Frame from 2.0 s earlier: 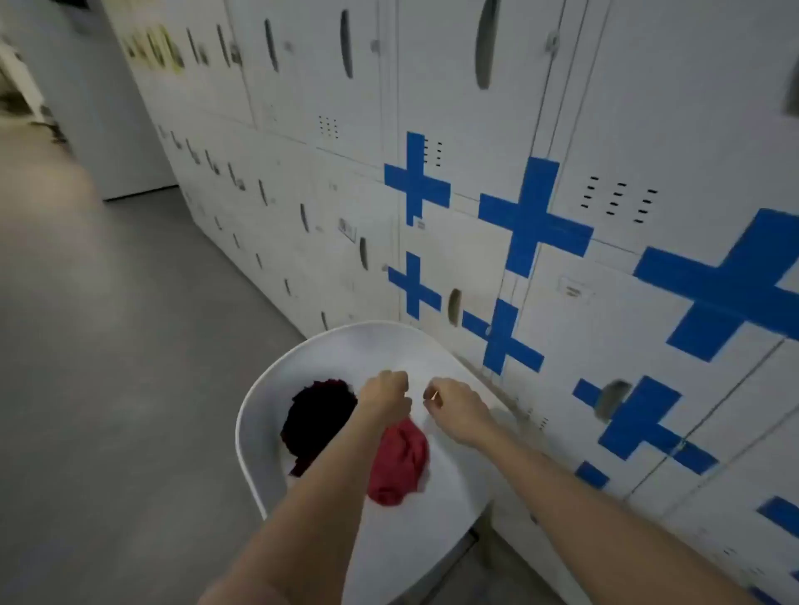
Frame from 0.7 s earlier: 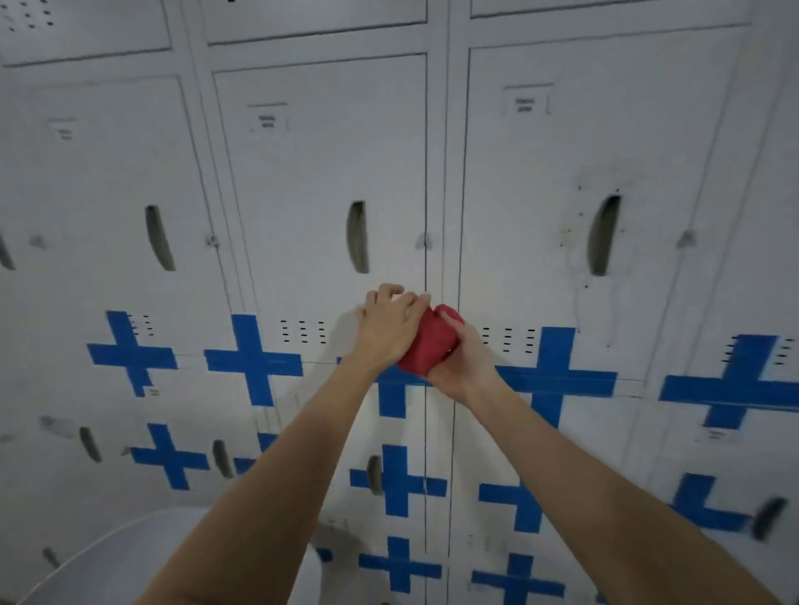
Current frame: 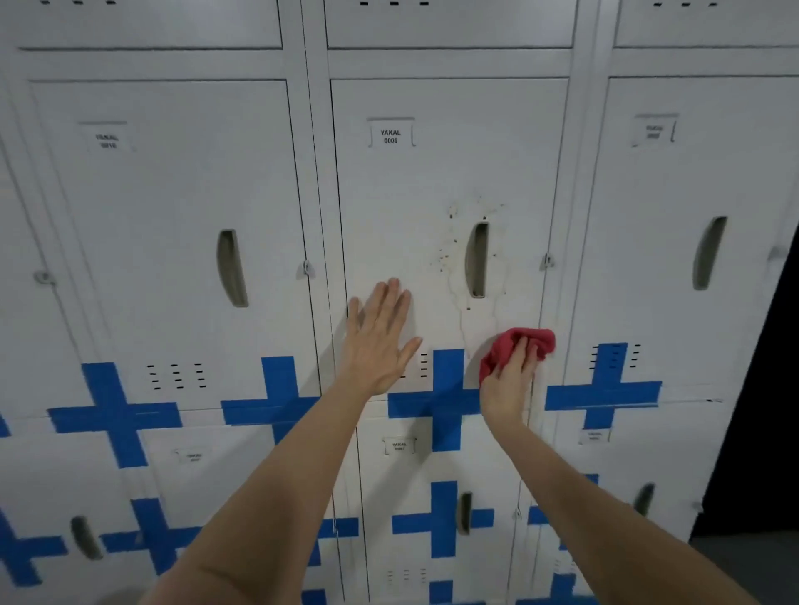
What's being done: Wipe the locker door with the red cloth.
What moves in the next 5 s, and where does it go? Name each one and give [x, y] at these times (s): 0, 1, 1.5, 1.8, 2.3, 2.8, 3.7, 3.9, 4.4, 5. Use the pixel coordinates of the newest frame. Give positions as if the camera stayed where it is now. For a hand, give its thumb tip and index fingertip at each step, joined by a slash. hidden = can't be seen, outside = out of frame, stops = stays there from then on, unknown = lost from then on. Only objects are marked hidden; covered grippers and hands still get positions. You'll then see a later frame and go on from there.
red cloth: [514, 353] [510, 350] [457, 344] [501, 336] [458, 336] [494, 335] [509, 304] [511, 307] [452, 333] [454, 310]
left hand: [418, 334]/[401, 287] [426, 309]/[407, 266] [418, 301]/[391, 261] [418, 300]/[391, 261] [422, 296]/[396, 255] [425, 294]/[397, 255] [427, 299]/[400, 258] [426, 299]/[399, 257] [416, 321]/[395, 283] [434, 347]/[431, 302]
right hand: [496, 366]/[527, 336] [523, 386]/[504, 332] [471, 369]/[436, 326] [515, 371]/[481, 316] [462, 365]/[440, 311] [507, 365]/[484, 310] [493, 325]/[504, 283] [495, 328]/[505, 284] [443, 366]/[447, 318] [448, 324]/[454, 290]

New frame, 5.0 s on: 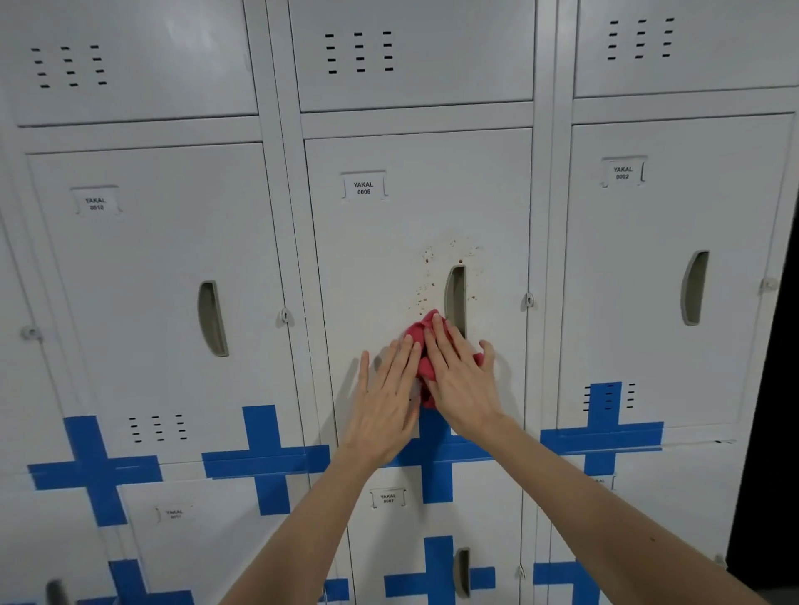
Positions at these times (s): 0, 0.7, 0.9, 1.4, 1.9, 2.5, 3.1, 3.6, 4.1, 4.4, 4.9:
red cloth: [431, 355] [430, 341] [442, 359] [427, 343] [424, 303] [419, 321] [423, 326] [437, 243] [435, 254] [423, 278] [418, 322]
left hand: [415, 393]/[410, 346] [430, 388]/[429, 326] [450, 383]/[431, 330] [423, 385]/[429, 328] [437, 315]/[426, 272] [428, 346]/[434, 306] [430, 343]/[434, 308] [441, 282]/[454, 245] [432, 297]/[456, 251] [424, 308]/[442, 265] [415, 360]/[433, 308]
right hand: [429, 369]/[435, 333] [437, 358]/[422, 309] [438, 362]/[428, 313] [471, 319]/[486, 281] stops

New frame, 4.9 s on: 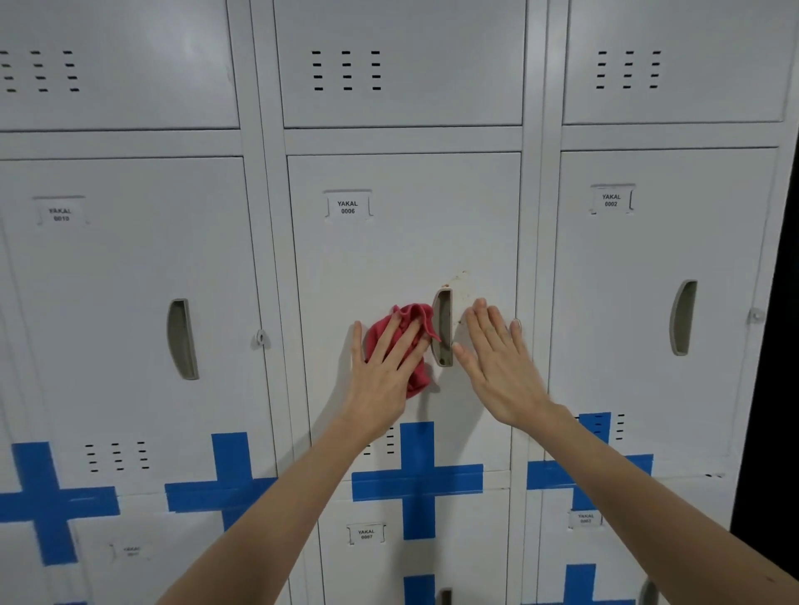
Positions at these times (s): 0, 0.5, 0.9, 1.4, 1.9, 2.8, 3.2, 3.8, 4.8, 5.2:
red cloth: [402, 347] [416, 395] [438, 402] [434, 408] [476, 390] [506, 364] [499, 350] [488, 320] [490, 315] [491, 299]
left hand: [398, 386]/[418, 333] [405, 435]/[430, 383] [427, 438]/[453, 393] [406, 421]/[413, 375] [414, 364]/[391, 318] [412, 363]/[393, 317] [420, 340]/[394, 297] [421, 339]/[396, 298] [412, 331]/[383, 290] [410, 332]/[382, 290]
right hand: [459, 346]/[473, 307] [458, 347]/[472, 307] [470, 408]/[457, 401] [416, 381]/[421, 369] [429, 391]/[459, 374] [498, 398]/[473, 357] [500, 393]/[467, 341] [473, 343]/[469, 285] [481, 331]/[467, 278] [493, 320]/[461, 270]

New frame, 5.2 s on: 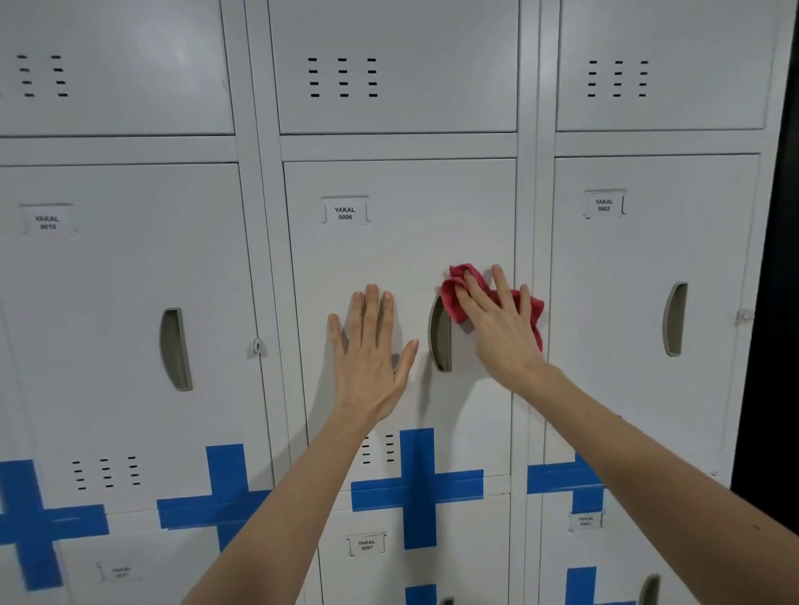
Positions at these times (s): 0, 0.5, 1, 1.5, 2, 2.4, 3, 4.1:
red cloth: [489, 303] [467, 299] [471, 313] [465, 393] [378, 306] [398, 301] [382, 338] [416, 351]
left hand: [410, 338]/[381, 296] [413, 336]/[380, 294] [417, 334]/[382, 295] [449, 348]/[437, 333] [402, 294]/[387, 266] [416, 309]/[449, 287] [414, 346]/[419, 313] [432, 330]/[439, 316]
right hand: [492, 324]/[460, 275] [489, 302]/[444, 289] [494, 326]/[461, 290] [481, 370]/[450, 334] [463, 326]/[474, 286] [463, 330]/[476, 288] stops

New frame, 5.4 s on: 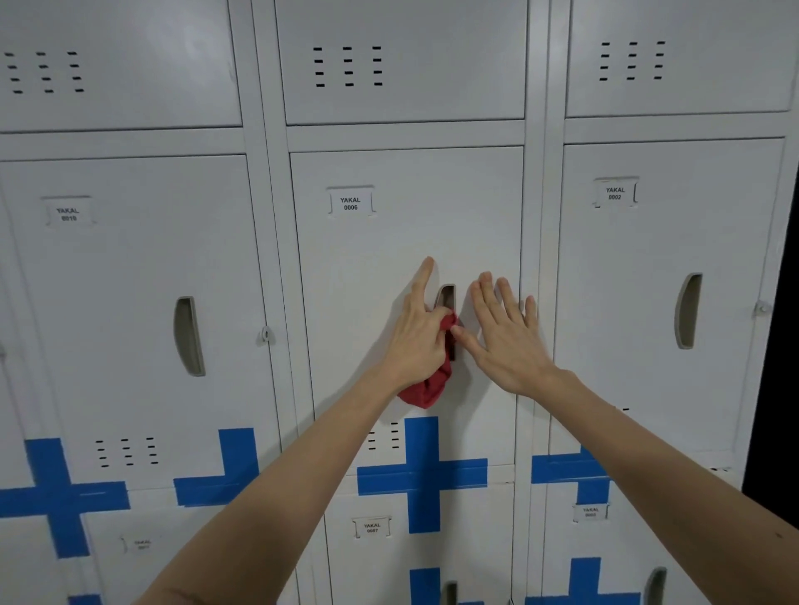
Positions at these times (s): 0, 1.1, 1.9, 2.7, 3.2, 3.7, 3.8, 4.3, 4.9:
red cloth: [428, 367] [409, 373] [434, 365] [433, 398] [435, 413] [394, 398] [394, 404] [442, 423] [432, 416]
left hand: [438, 326]/[446, 326] [412, 349]/[426, 336] [432, 330]/[444, 290] [427, 349]/[445, 344] [435, 369]/[447, 346] [416, 379]/[431, 352] [412, 389]/[429, 361] [436, 399]/[442, 364] [427, 381]/[437, 348]

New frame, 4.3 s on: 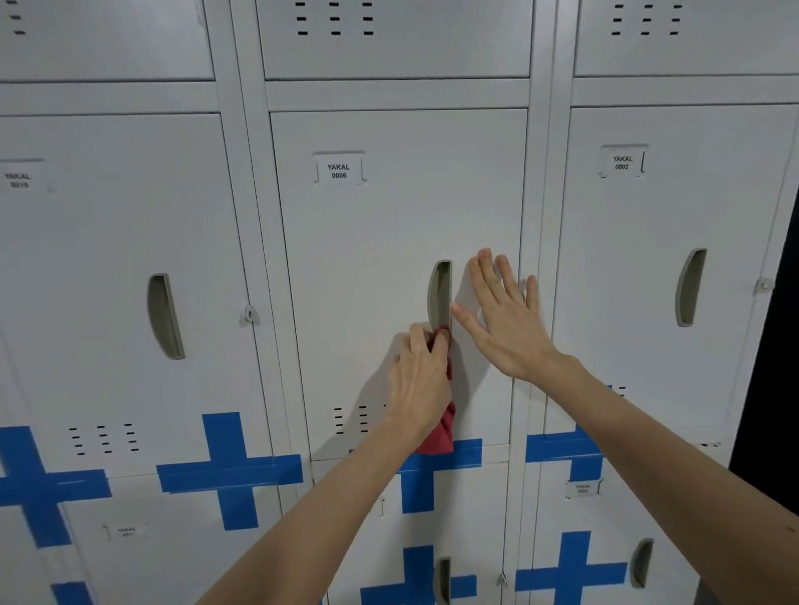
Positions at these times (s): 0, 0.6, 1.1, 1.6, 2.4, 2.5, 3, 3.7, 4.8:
red cloth: [437, 405] [427, 398] [454, 352] [462, 349] [427, 413] [420, 412] [417, 409] [435, 373] [406, 386]
left hand: [431, 381]/[437, 344] [422, 362]/[432, 328] [449, 312]/[444, 261] [468, 308]/[439, 266] [446, 379]/[444, 314] [441, 380]/[447, 311] [433, 366]/[451, 309] [439, 324]/[431, 325] [428, 351]/[430, 338]

